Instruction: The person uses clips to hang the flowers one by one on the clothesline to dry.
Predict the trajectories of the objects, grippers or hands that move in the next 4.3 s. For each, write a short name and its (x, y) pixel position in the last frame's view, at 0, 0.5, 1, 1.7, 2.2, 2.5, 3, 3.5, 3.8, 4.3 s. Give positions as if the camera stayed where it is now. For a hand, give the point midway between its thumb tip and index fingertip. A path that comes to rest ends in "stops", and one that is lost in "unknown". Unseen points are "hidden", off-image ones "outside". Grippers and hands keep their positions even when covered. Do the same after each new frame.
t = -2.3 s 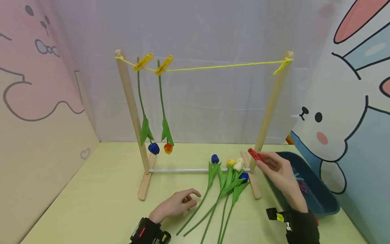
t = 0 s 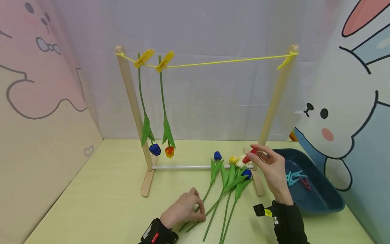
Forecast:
red clothes clip: (249, 157) (249, 157) (249, 156) (251, 157) (259, 154) (261, 152) (261, 153) (261, 153) (260, 154) (258, 154)
white tulip: (219, 198) (218, 196) (215, 192) (208, 175) (205, 160) (198, 150) (193, 159) (181, 155) (167, 167) (158, 169)
left hand: (203, 219) (200, 216) (196, 210) (191, 185) (182, 171) (175, 166) (168, 162) (160, 156) (150, 159) (149, 154)
right hand: (249, 151) (248, 151) (249, 151) (250, 151) (261, 148) (265, 146) (263, 145) (263, 146) stops

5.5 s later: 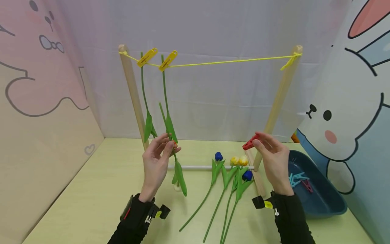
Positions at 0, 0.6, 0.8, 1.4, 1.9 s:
red clothes clip: (250, 142) (246, 117) (238, 102) (218, 70) (203, 57)
white tulip: (173, 150) (182, 130) (184, 121) (188, 108) (186, 105)
left hand: (172, 141) (184, 126) (185, 117) (189, 104) (188, 99)
right hand: (254, 137) (249, 108) (241, 94) (219, 65) (206, 48)

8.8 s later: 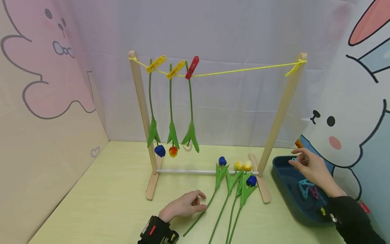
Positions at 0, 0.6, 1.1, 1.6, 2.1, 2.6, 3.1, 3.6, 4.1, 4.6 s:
turquoise clothes clip: (295, 160) (279, 166) (260, 165) (262, 162) (270, 159) (269, 158) (270, 158) (273, 155) (273, 158) (271, 158)
blue tulip: (212, 197) (212, 197) (212, 197) (212, 197) (212, 197) (211, 195) (207, 186) (207, 178) (202, 173) (198, 171)
left hand: (206, 205) (206, 205) (206, 205) (206, 205) (205, 211) (202, 210) (201, 199) (203, 186) (204, 181) (200, 177)
right hand: (289, 159) (272, 161) (253, 157) (255, 152) (266, 149) stops

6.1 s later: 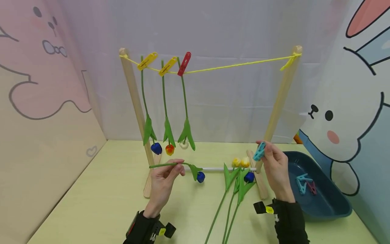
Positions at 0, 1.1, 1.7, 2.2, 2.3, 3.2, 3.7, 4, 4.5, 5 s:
turquoise clothes clip: (260, 151) (244, 111) (230, 77) (219, 60) (217, 59) (214, 58) (212, 58) (211, 60) (205, 63) (201, 67)
blue tulip: (180, 163) (201, 139) (204, 124) (202, 113) (203, 112) (207, 108) (205, 106) stops
left hand: (182, 165) (203, 129) (204, 113) (204, 101) (204, 100) (207, 94) (206, 93) stops
right hand: (261, 145) (245, 108) (230, 74) (218, 56) (216, 54) (214, 49) (213, 50) (210, 52) (204, 54) (199, 56)

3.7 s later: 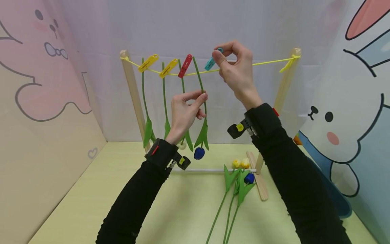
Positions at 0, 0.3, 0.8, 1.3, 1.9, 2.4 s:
turquoise clothes clip: (213, 60) (211, 62) (206, 65) (202, 69) stops
left hand: (206, 94) (206, 94) (204, 94) (205, 93) (201, 100) (207, 158)
right hand: (213, 52) (210, 54) (204, 56) (199, 58) (208, 62) (240, 128)

